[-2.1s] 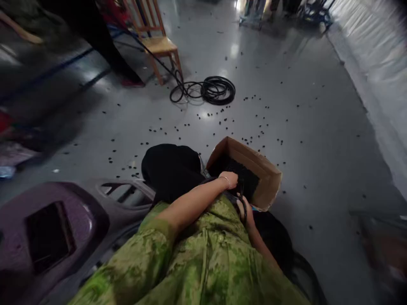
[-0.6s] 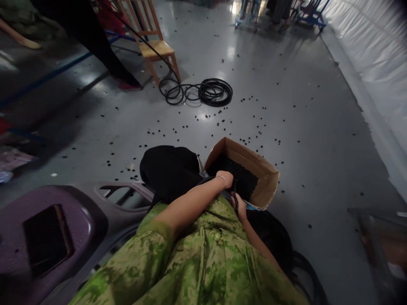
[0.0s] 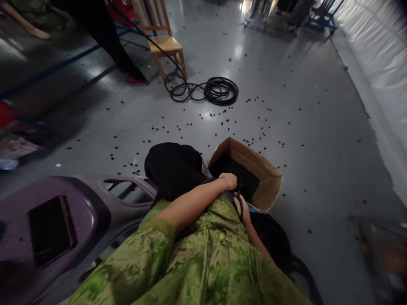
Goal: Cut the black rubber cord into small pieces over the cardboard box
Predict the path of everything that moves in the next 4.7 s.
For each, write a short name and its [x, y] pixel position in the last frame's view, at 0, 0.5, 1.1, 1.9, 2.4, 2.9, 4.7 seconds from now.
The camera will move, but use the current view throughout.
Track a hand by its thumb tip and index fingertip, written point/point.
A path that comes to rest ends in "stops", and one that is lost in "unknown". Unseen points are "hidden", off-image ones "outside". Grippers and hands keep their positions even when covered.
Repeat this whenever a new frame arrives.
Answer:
black rubber cord: [238, 183] [238, 183] [239, 184] [237, 182] [237, 182] [234, 178] [260, 152]
left hand: [236, 186]/[233, 186] [237, 185]/[233, 185] [237, 187]/[234, 186] [234, 183]/[231, 183] [234, 183]/[232, 183] [231, 177]/[227, 178] [257, 153]/[258, 150]

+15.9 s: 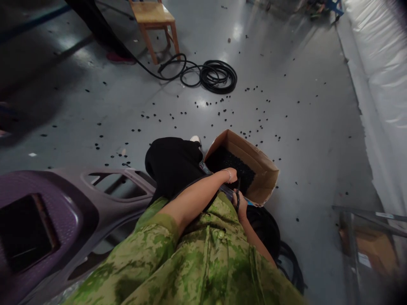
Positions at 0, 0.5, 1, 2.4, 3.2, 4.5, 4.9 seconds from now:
left hand: [232, 183]/[231, 186] [237, 180]/[235, 183] [237, 180]/[236, 183] [231, 178]/[231, 170] [232, 176]/[231, 177] stops

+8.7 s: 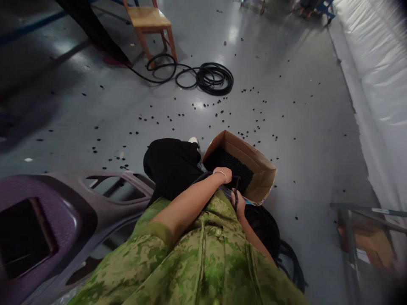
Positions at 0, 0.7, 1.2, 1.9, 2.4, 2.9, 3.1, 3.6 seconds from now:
black-handled scissors: [235, 194] [238, 195] [238, 196] [239, 197] [237, 195] [236, 192] [240, 195] [245, 196]
right hand: [232, 192]/[231, 190] [233, 193]/[232, 190] [233, 192]/[232, 190] [234, 193]/[233, 191] [234, 193]/[233, 189] [233, 193]/[233, 189] [236, 193]/[235, 189] [241, 195]/[241, 191]

